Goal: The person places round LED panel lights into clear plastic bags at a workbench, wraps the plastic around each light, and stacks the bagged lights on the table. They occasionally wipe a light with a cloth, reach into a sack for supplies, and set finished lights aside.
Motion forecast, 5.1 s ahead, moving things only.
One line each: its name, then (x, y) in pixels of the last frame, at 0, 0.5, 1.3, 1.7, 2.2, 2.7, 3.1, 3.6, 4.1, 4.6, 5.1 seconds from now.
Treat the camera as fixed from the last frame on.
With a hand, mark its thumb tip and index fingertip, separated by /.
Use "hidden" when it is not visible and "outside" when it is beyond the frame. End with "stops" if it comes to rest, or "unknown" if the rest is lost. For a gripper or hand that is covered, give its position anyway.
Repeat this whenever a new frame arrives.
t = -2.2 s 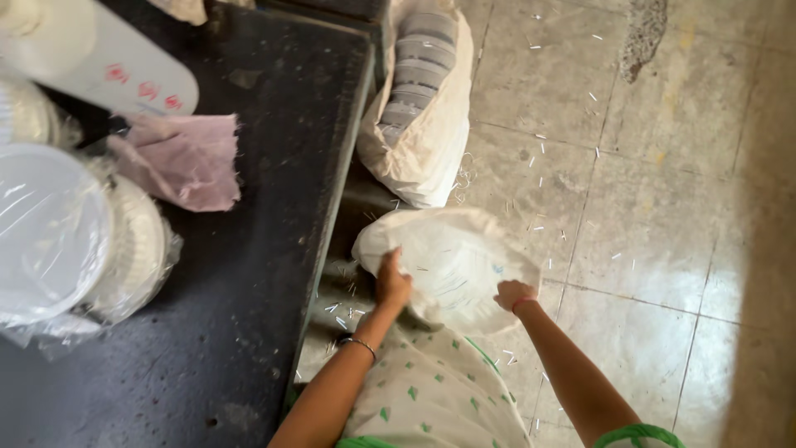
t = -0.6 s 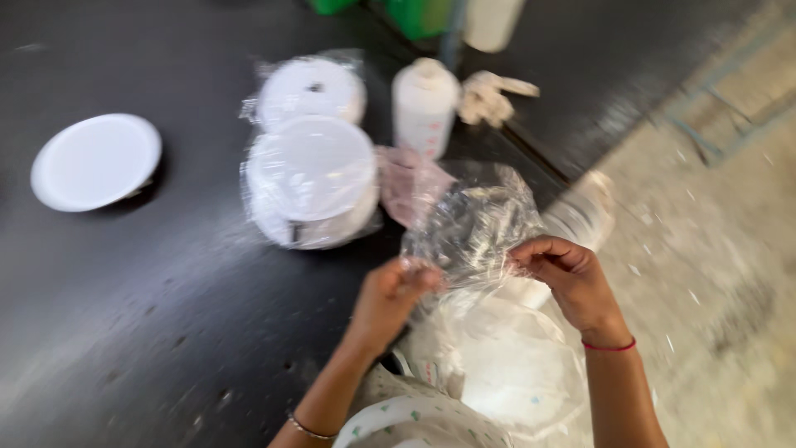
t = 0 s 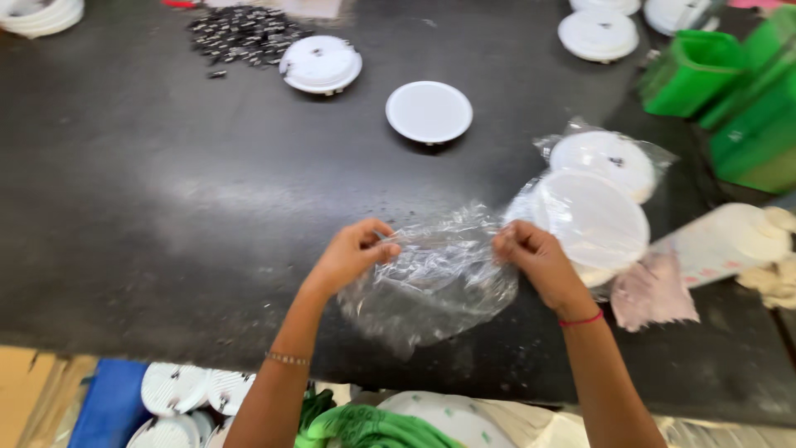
clear plastic bag: (429, 276) (416, 257) (411, 311) (356, 286) (332, 300) (325, 283) (308, 276) (301, 276) (283, 288) (297, 263) (325, 225)
round white LED panel light: (429, 112) (429, 112) (429, 112) (429, 112) (429, 112) (431, 113) (436, 102) (453, 313) (418, 328) (407, 319) (430, 289)
left hand: (394, 247)/(390, 239) (355, 248)/(359, 246) (356, 289)/(354, 275) (282, 266)/(278, 267) (328, 257)/(305, 219) (313, 240)/(282, 212) (400, 313)/(379, 256) (380, 269)/(366, 248) (396, 288)/(388, 257) (420, 298)/(416, 265) (369, 295)/(374, 275)
right hand: (500, 242)/(502, 248) (501, 257)/(490, 257) (368, 291)/(363, 261) (340, 319)/(337, 261) (369, 357)/(354, 289) (435, 170)/(435, 148) (451, 122)/(451, 112) (516, 284)/(503, 287) (478, 315)/(463, 310) (474, 314)/(461, 307) (490, 302)/(477, 297)

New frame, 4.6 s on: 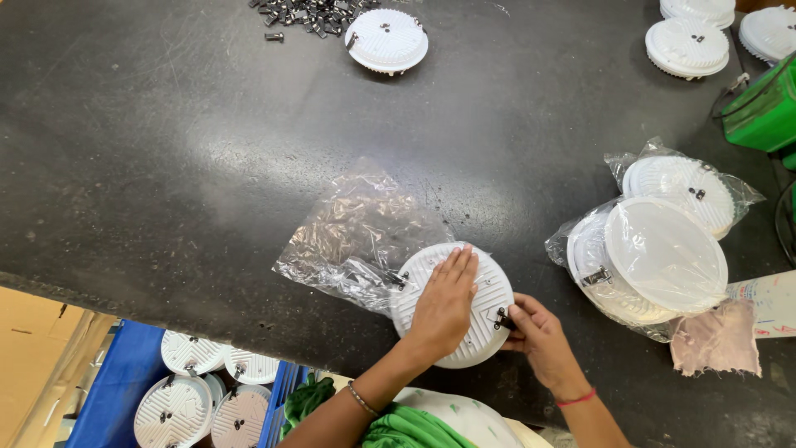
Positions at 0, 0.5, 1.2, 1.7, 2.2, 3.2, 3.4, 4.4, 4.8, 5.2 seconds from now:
clear plastic bag: (361, 239) (389, 207) (352, 280) (425, 266) (432, 258) (453, 343) (458, 347) (454, 355) (468, 355) (658, 216)
round white LED panel light: (453, 304) (477, 280) (433, 296) (425, 271) (425, 252) (449, 359) (453, 363) (452, 364) (467, 359) (662, 218)
left hand: (472, 288)/(471, 256) (423, 277)/(430, 259) (444, 233)/(431, 220) (532, 287)/(533, 287) (434, 312)/(452, 288) (434, 285)/(425, 275) (450, 287)/(439, 275) (443, 305)/(447, 298) (438, 325)/(464, 300) (435, 318)/(443, 289)
right hand: (515, 308)/(502, 300) (532, 300)/(519, 293) (491, 299)/(479, 292) (492, 298)/(487, 278) (474, 277)/(467, 264) (465, 320)/(456, 311) (466, 309)/(456, 308) (458, 299)/(450, 311) (477, 328)/(479, 310) (667, 300)/(708, 302)

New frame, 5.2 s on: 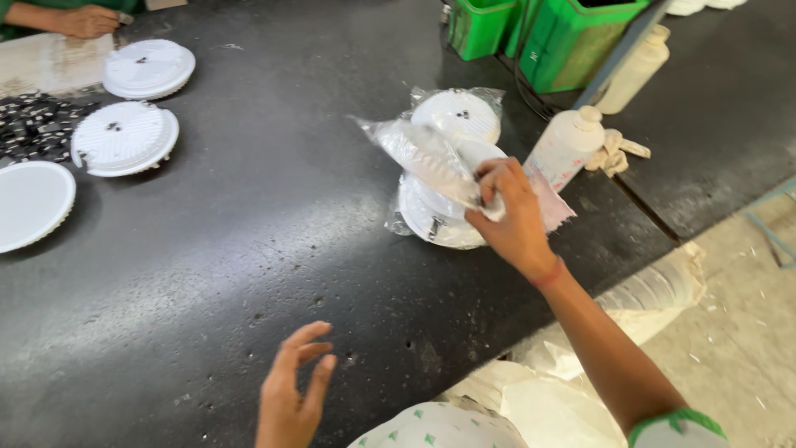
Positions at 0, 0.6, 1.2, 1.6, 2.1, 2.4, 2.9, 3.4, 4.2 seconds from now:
white woven sack: (541, 404) (541, 404) (543, 433) (546, 446) outside outside (560, 404) (517, 383) (517, 383)
clear plastic bag: (425, 162) (473, 165) stops
round white LED panel light: (429, 162) (474, 164) stops
clear plastic bag: hidden hidden hidden hidden hidden hidden hidden (599, 376) (266, 296)
left hand: (329, 358)/(320, 329) (435, 377)/(445, 361) (500, 403)/(507, 392) (489, 422)/(516, 410) outside outside (544, 399)/(534, 332) (529, 374)/(495, 330) (245, 318)/(260, 305)
right hand: (472, 216)/(489, 202) (474, 356)/(476, 355) (499, 428)/(499, 416) outside outside outside (563, 391)/(568, 397) (681, 421)/(666, 418) (362, 254)/(364, 216)

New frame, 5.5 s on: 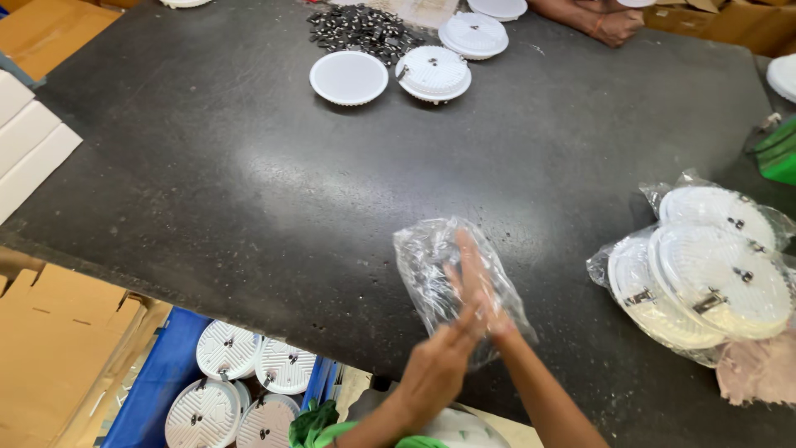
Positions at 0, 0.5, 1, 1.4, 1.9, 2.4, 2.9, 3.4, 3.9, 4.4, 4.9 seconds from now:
clear plastic bag: (458, 286) (451, 282) (383, 256) (385, 253) (380, 248) (383, 248) (378, 239) (378, 239) (366, 232) (346, 243) (348, 259)
round white LED panel light: (433, 71) (433, 71) (433, 71) (433, 71) (436, 80) (524, 225) (539, 340) (528, 331) (473, 309) (432, 310) (424, 307)
round white LED panel light: hidden hidden hidden hidden (435, 103) (513, 253) (536, 246) stops
left hand: (454, 350)/(485, 309) (383, 238)/(370, 230) (334, 237)/(308, 218) (410, 264)/(385, 230) (408, 269)/(381, 233) (405, 266)/(392, 227) (468, 285)/(455, 268) (478, 317)/(464, 288) (405, 261)/(413, 244) (416, 279)/(415, 273) (430, 295)/(439, 281)
right hand: (451, 269)/(463, 235) (413, 250)/(424, 202) (444, 303)/(432, 276) (452, 115)/(449, 121) (461, 102)/(457, 104) (558, 275)/(552, 270) (602, 373)/(587, 359) (562, 366)/(548, 338) (518, 323)/(506, 303) (474, 305)/(462, 294) (468, 303)/(457, 290)

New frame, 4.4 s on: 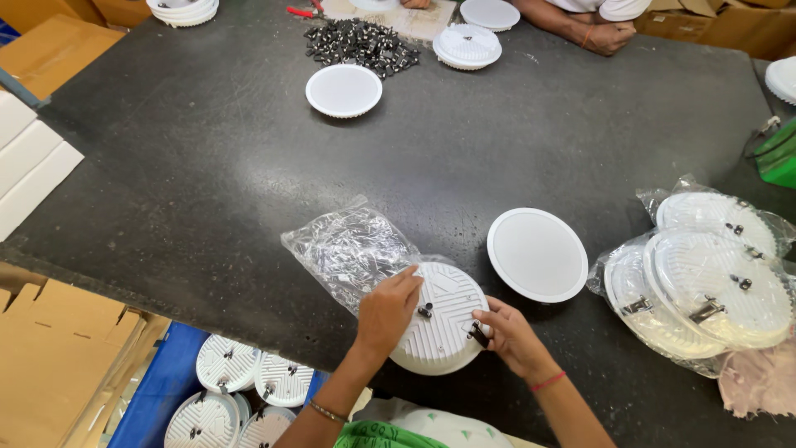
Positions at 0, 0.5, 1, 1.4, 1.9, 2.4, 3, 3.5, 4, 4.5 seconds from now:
clear plastic bag: (352, 253) (353, 267) (411, 270) (421, 284) (444, 275) (457, 332) (463, 352) (454, 355) (465, 366) (554, 229)
round white LED panel light: (435, 317) (428, 315) (423, 282) (412, 270) (442, 302) (452, 358) (460, 364) (453, 368) (466, 370) (557, 231)
left hand: (419, 287)/(418, 282) (434, 303)/(443, 289) (457, 328)/(471, 314) (403, 357)/(416, 306) (408, 275)/(403, 278) (419, 286)/(414, 292) (482, 321)/(470, 292) (463, 317)/(457, 285) (429, 324)/(458, 315) (431, 278)/(435, 261)
right hand: (477, 313)/(465, 302) (471, 310)/(460, 298) (469, 298)/(465, 279) (457, 281)/(449, 268) (581, 256)/(567, 245) (476, 312)/(459, 306) (471, 307)/(472, 320) (472, 310)/(470, 329) (471, 330)/(468, 320) (609, 271)/(608, 279)

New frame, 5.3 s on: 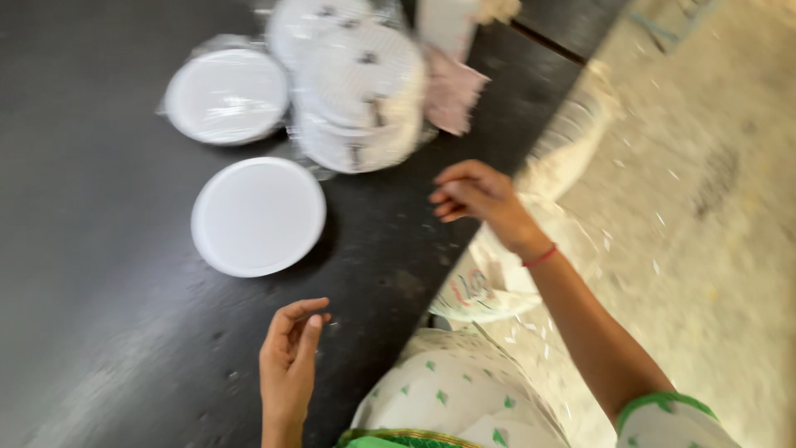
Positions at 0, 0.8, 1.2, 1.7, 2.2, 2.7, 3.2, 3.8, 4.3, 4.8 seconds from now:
white woven sack: (504, 268) (499, 321) (524, 343) (544, 327) (481, 264) (481, 264) (481, 264) (481, 264) hidden hidden
clear plastic bag: hidden hidden hidden hidden (566, 209) (510, 193) (57, 327) (120, 376) (224, 375) (184, 428)
left hand: (318, 319)/(322, 304) (469, 293)/(474, 275) (559, 343)/(563, 295) (533, 277)/(520, 218) (486, 252)/(450, 219) (372, 204)/(394, 186) outside (239, 378)/(199, 329) (319, 407)/(296, 359) (295, 431)/(286, 383)
right hand: (459, 189)/(448, 185) (534, 384)/(520, 381) (542, 329)/(533, 325) (517, 308)/(524, 318) (638, 222)/(642, 218) (571, 173)/(561, 161) (308, 209)/(300, 185) (244, 324)/(217, 313) (205, 366)/(173, 364) outside/(110, 433)

